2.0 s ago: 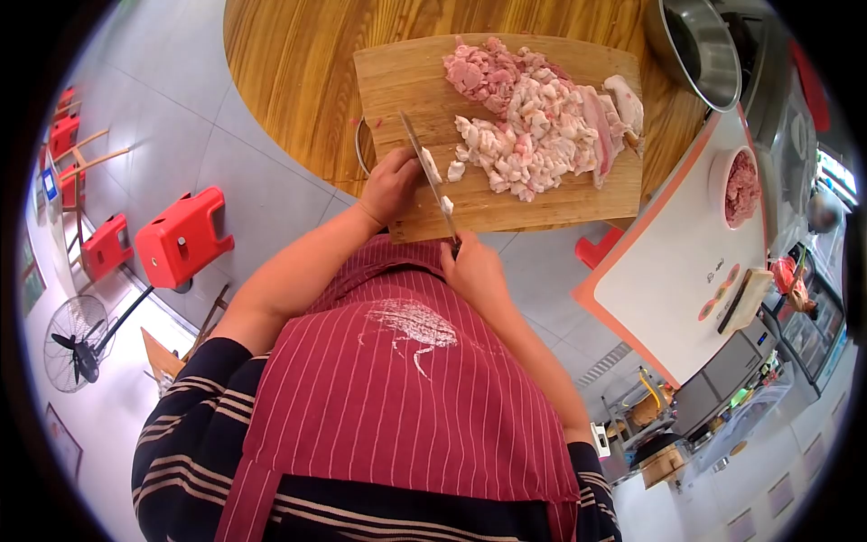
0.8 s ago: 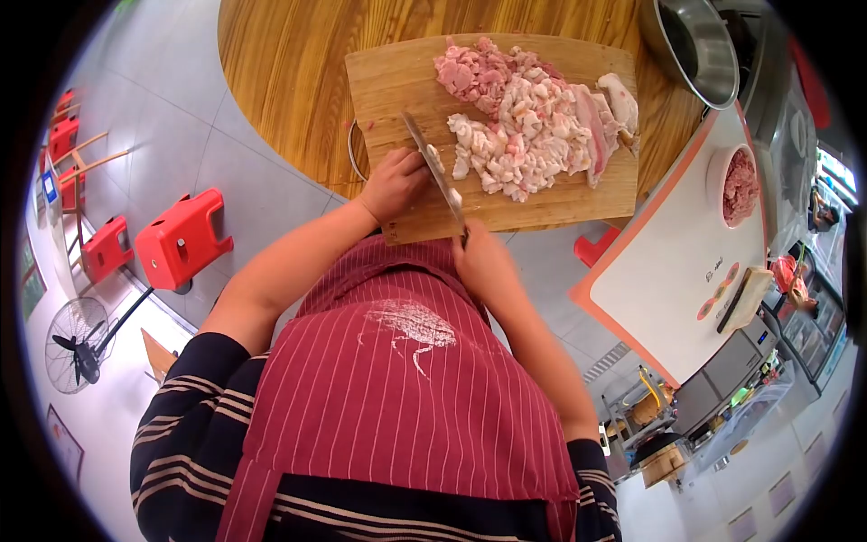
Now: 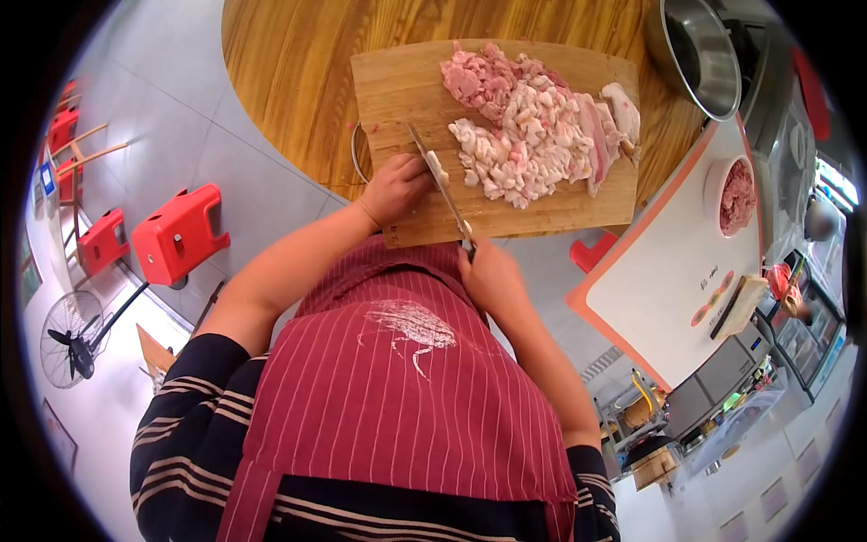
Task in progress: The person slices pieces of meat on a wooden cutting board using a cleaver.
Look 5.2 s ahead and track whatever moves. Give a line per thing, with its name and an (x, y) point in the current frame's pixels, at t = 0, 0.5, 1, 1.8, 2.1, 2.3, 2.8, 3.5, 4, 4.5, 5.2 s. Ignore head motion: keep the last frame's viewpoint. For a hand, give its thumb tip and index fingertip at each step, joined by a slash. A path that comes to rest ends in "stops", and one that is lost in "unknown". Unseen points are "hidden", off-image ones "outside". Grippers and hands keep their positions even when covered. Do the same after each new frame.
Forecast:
steel cleaver with dark handle: (443, 187) (472, 138) (439, 184) (447, 195) (438, 179) (419, 129) (529, 179) (494, 235) (470, 238) (524, 170) (503, 219)
long strip of pork belly with skin: (593, 140) (593, 140) (593, 140) (593, 140) (593, 140) (593, 140) (593, 140) (595, 152) (642, 168) (514, 135) (425, 173)
left hand: (427, 187)/(436, 176) (425, 188)/(436, 178) (421, 188)/(434, 175) (422, 186)/(433, 176) (421, 186)/(430, 176) (425, 187)/(433, 178) (432, 154)/(439, 146) (584, 122)/(593, 118) (622, 123)/(629, 116) (477, 122)/(489, 125) (409, 152)/(418, 135)
right hand: (462, 251)/(472, 249) (474, 196)/(480, 198) (457, 246)/(466, 240) (464, 251)/(474, 242) (446, 229)/(454, 225) (436, 184)/(447, 185) (549, 250)/(549, 243) (536, 276)/(536, 267) (486, 274)/(486, 259) (537, 214)/(543, 206) (501, 281)/(510, 279)

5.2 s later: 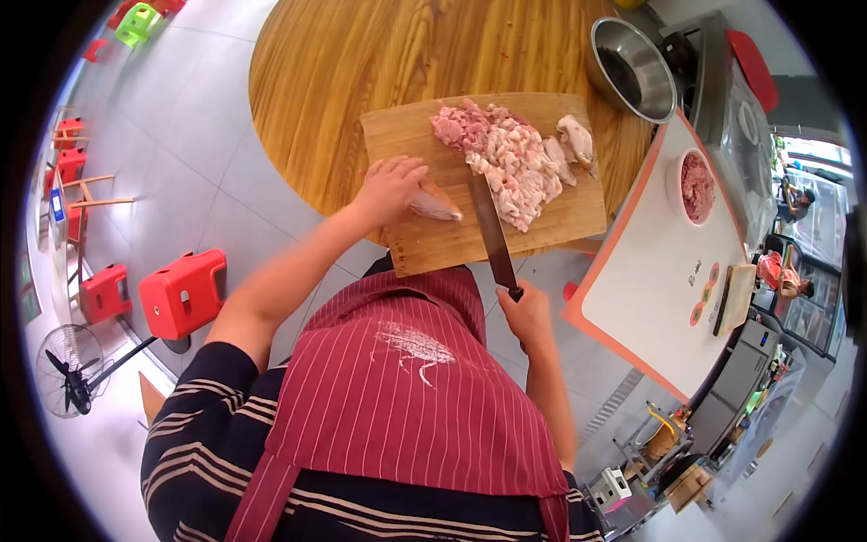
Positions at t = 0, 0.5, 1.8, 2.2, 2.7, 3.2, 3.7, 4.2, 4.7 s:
steel cleaver with dark handle: (493, 237) (452, 221) (399, 161) (387, 158) (381, 148) (385, 147) (443, 103) (517, 210) (492, 225)
long strip of pork belly with skin: (425, 201) (395, 183) (411, 179) (405, 179) (408, 189) (421, 203) (415, 224) (418, 225) (432, 220)
thin strip of pink lean pork: hidden hidden (407, 147) (407, 147) (407, 147) (412, 160) (426, 161) (435, 130) (423, 125)
left hand: (411, 185)/(417, 171) (403, 195)/(400, 185) (418, 198)/(422, 176) (419, 195)/(421, 177) (426, 200)/(427, 184) (428, 231)/(430, 218) (409, 225)/(420, 209) (432, 133)/(435, 123) (431, 240)/(416, 230)
right hand: (499, 290)/(507, 291) (464, 268)/(469, 266) (439, 200)/(446, 198) (432, 193)/(439, 192) (418, 181)/(423, 185) (417, 178)/(420, 177) (462, 159)/(474, 163) (509, 267)/(513, 276) (493, 275)/(497, 276)

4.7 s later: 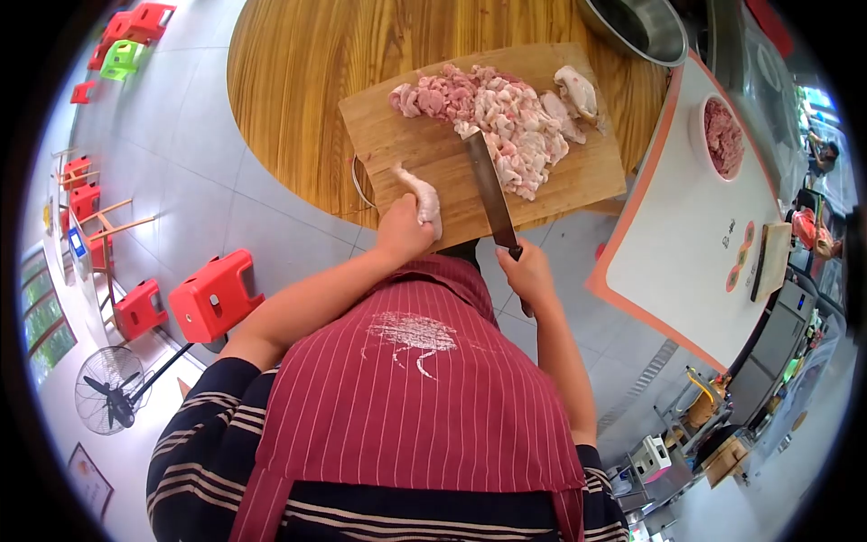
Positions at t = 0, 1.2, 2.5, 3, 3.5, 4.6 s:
steel cleaver with dark handle: (493, 196) (496, 196) (489, 185) (461, 199) (452, 178) (457, 185)
long strip of pork belly with skin: (424, 199) (422, 186) (431, 180) (436, 188) (433, 178) (432, 183)
left hand: (429, 219)/(413, 210) (410, 214)/(404, 190) (439, 180)/(444, 170) (445, 187)/(452, 174) (446, 177)/(451, 160) (438, 171)/(443, 160)
right hand: (498, 250)/(504, 250) (505, 248)/(508, 252) (504, 241)/(509, 233) (481, 256)/(492, 239) (478, 226)/(485, 223) (494, 235)/(500, 235)

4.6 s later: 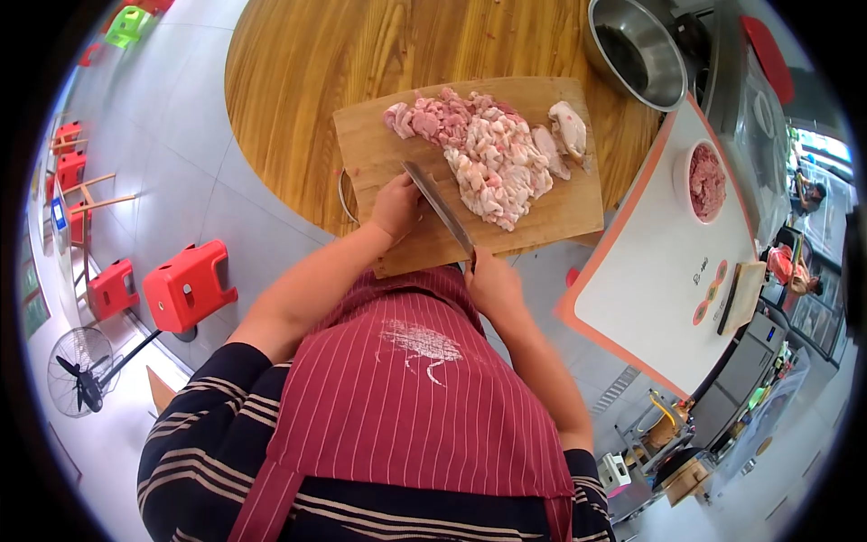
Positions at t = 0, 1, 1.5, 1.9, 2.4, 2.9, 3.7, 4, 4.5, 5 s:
steel cleaver with dark handle: (442, 211) (432, 173) (417, 175) (427, 157) (423, 189) (423, 159) (412, 160) (444, 190) (400, 166) (408, 164)
right hand: (471, 263)/(478, 263) (465, 223)/(469, 217) (443, 226)/(448, 218) (448, 198)/(450, 197) (461, 240)/(463, 233) (446, 203)/(448, 202) (444, 199)/(449, 198) (472, 241)/(478, 233) (440, 215)/(444, 211) (440, 203)/(444, 200)

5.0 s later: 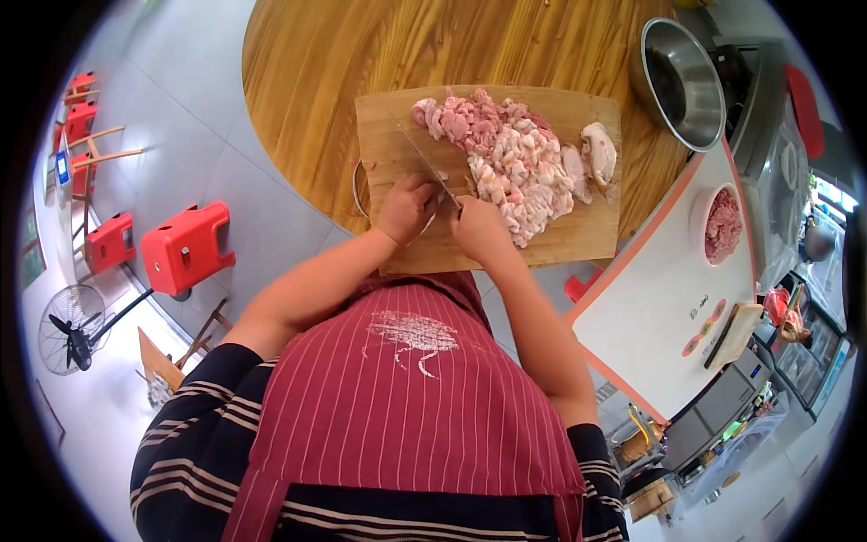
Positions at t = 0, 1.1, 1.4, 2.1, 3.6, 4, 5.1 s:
steel cleaver with dark handle: (429, 165) (448, 204) (411, 153) (427, 182) (424, 181) (411, 164) (451, 217)
right hand: (458, 212)/(461, 208) (479, 259)/(479, 258) (446, 204)/(450, 202) (462, 234)/(465, 233) (459, 238)/(463, 235) (447, 218)/(451, 216) (485, 270)/(488, 265)

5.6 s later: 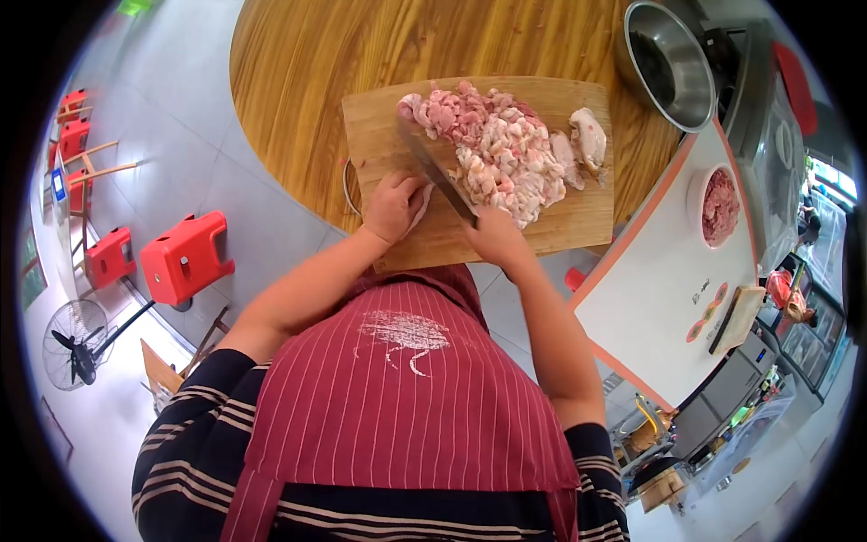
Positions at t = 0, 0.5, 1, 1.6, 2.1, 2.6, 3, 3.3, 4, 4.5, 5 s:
steel cleaver with dark handle: (440, 178) (424, 192) (428, 193) (470, 221) (423, 193) (391, 153) (474, 204) (430, 201) (395, 158) (470, 215) (418, 190)
right hand: (469, 224)/(471, 221) (459, 247)/(465, 244) (461, 247)/(463, 244) (483, 258)/(489, 254) (464, 240)/(469, 241) (433, 204)/(436, 207) (488, 258)/(494, 256) (466, 258)/(473, 257) (428, 212)/(435, 212) (482, 254)/(490, 249) (456, 243)/(460, 239)

